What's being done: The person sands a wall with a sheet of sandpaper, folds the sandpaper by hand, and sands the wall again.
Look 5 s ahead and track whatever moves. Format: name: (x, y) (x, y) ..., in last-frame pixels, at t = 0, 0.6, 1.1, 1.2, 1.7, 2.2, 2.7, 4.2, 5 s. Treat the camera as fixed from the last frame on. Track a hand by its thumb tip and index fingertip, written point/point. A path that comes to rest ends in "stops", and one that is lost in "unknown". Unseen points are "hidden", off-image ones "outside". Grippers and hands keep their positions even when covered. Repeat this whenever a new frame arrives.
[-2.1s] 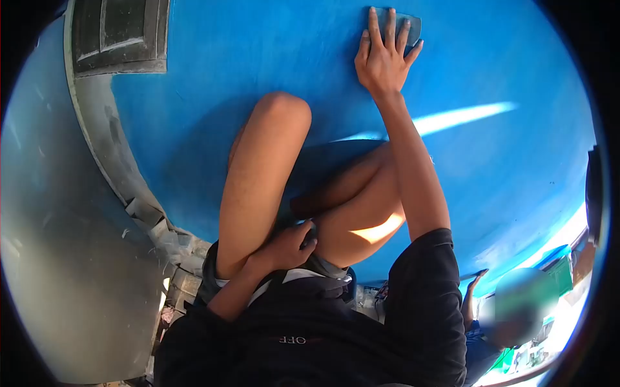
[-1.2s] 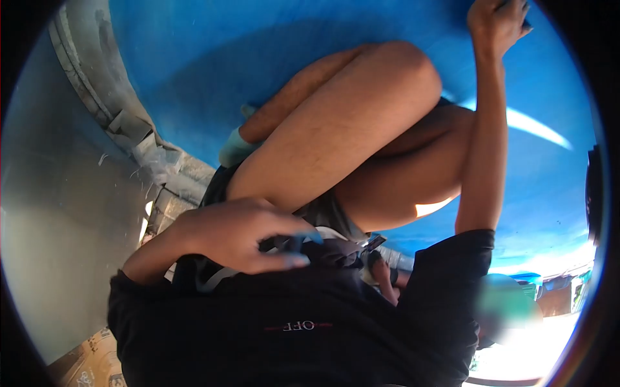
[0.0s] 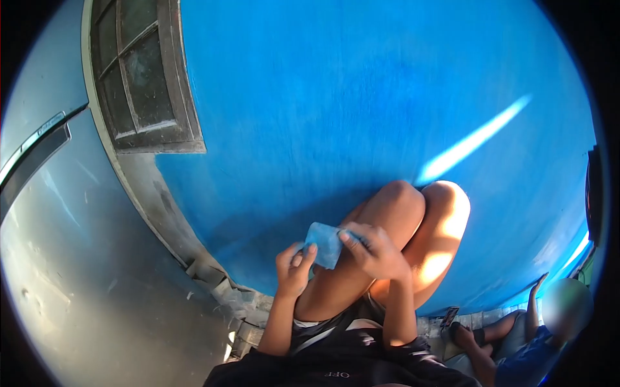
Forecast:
blue-dusted sandpaper sheet: (324, 245) (283, 77) (392, 69) (390, 76) (322, 67) (325, 68) (320, 71) (364, 86) (338, 78)
left hand: (309, 246)/(312, 243) (285, 100)/(286, 88) (389, 86)/(396, 76) (386, 95)/(393, 85) (362, 88)/(328, 65) (368, 94)/(334, 65) (362, 102)/(334, 71) (378, 123)/(369, 89) (359, 101)/(349, 83)
right hand: (341, 239)/(334, 233) (384, 261)/(362, 250) (359, 273)/(349, 258) (352, 269)/(353, 253) (347, 272)/(349, 250) stops

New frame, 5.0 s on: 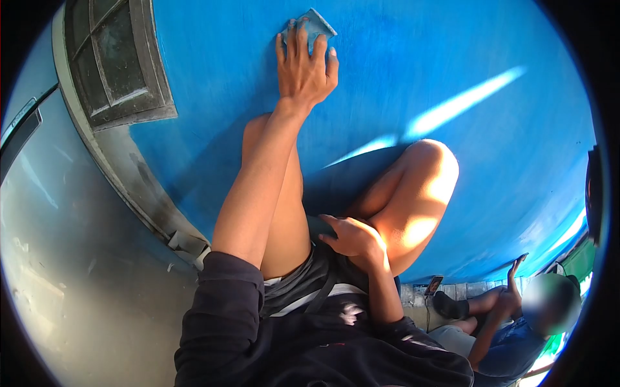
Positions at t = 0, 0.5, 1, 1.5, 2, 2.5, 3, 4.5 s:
blue-dusted sandpaper sheet: (312, 29) (311, 31) (313, 30) (339, 40) (335, 37) (293, 28) (321, 34) (308, 32)
left hand: (334, 53)/(324, 34) (334, 53)/(323, 35) (309, 51)/(320, 28) (330, 57)/(338, 41) (328, 52)/(336, 37) (292, 44)/(286, 22) (312, 53)/(317, 27) (297, 48)/(296, 24)

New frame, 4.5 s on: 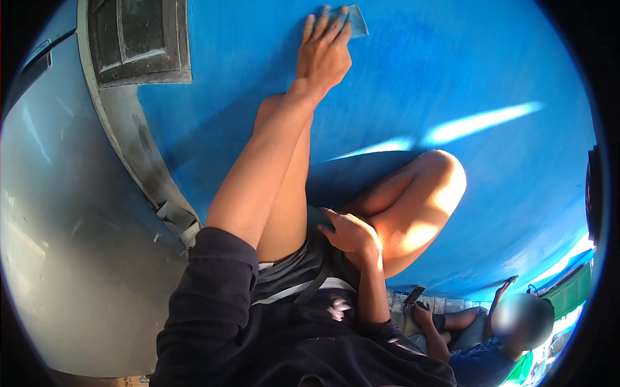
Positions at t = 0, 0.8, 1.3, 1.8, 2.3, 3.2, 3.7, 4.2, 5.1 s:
blue-dusted sandpaper sheet: (348, 22) (340, 20) (351, 28) (365, 120) (341, 138) (355, 130) (361, 125) (347, 137) (352, 135)
left hand: (334, 36)/(337, 12) (334, 36)/(344, 12) (342, 37)/(350, 26) (355, 121)/(366, 115) (339, 139)/(340, 131) (328, 127)/(337, 125) (339, 137)/(338, 129) (337, 131)/(340, 129) (342, 139)/(340, 128)
right hand: (322, 228)/(325, 210) (322, 227)/(325, 209) (323, 227)/(326, 211) (353, 141)/(396, 82) (357, 126)/(358, 119) (360, 135)/(366, 125) (369, 130)/(373, 116) (369, 147)/(349, 133) (347, 151)/(356, 125)

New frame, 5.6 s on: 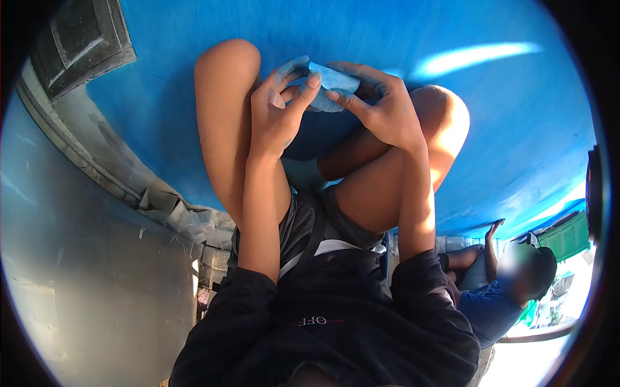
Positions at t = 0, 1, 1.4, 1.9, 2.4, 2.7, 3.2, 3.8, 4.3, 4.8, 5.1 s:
blue-dusted sandpaper sheet: (330, 86) (333, 100) (336, 100) (336, 104) (342, 108) (343, 108) (336, 107) (334, 102) (332, 88) (333, 99) (330, 93)
left hand: (319, 77)/(307, 63) (312, 82)/(314, 82) (309, 84)/(313, 78) (316, 89)/(316, 77) (318, 97)/(316, 79) (320, 100)/(318, 79) (314, 99)/(315, 85) (323, 94)/(316, 78) (320, 95)/(313, 77) (321, 95)/(317, 80) (323, 96)/(317, 75)
right hand: (331, 96)/(333, 69) (337, 94)/(334, 83) (339, 92)/(335, 82) (338, 95)/(334, 85) (342, 94)/(333, 81) (346, 99)/(335, 80) (346, 101)/(331, 88) (346, 103)/(333, 89) (335, 98)/(331, 78) (336, 109)/(329, 89) (334, 101)/(332, 85)

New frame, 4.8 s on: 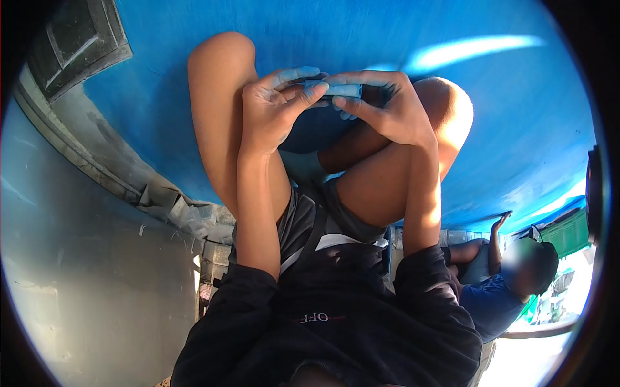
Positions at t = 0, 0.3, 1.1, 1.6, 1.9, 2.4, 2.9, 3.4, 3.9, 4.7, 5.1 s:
blue-dusted sandpaper sheet: (333, 90) (330, 84) (331, 82) (331, 82) (334, 83) (332, 73) (331, 69) (332, 71) (341, 66) (313, 71) (329, 57)
left hand: (321, 86)/(316, 71) (323, 88)/(317, 66) (320, 86)/(321, 77) (323, 88)/(322, 79) (326, 90)/(323, 79) (321, 85)/(313, 63) (322, 80)/(297, 44) (324, 80)/(320, 67) (328, 74)/(331, 72) (287, 62)/(312, 57) (304, 65)/(333, 57)
right hand: (337, 100)/(329, 80) (334, 92)/(333, 76) (334, 88)/(337, 75) (332, 88)/(335, 79) (335, 86)/(339, 79) (334, 79)/(338, 49) (328, 84)/(344, 72) (341, 69)/(347, 69) (343, 63)/(363, 33) (311, 100)/(311, 47) (319, 93)/(312, 47)

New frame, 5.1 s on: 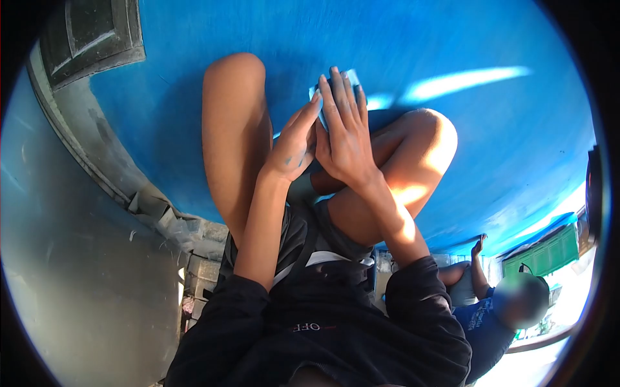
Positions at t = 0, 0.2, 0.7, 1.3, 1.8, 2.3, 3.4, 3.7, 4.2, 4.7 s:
blue-dusted sandpaper sheet: (334, 88) (367, 74) outside outside (407, 20) (485, 58) outside outside (384, 3) outside
left hand: (313, 93)/(336, 88) (318, 99)/(349, 94) (346, 139)/(346, 140) stops
right hand: (321, 119)/(321, 77) (347, 89)/(364, 58) outside (391, 18)/outside (410, 36)/(392, 12) (468, 61)/(475, 41) (412, 1)/outside outside (378, 28)/(357, 5) (399, 2)/outside

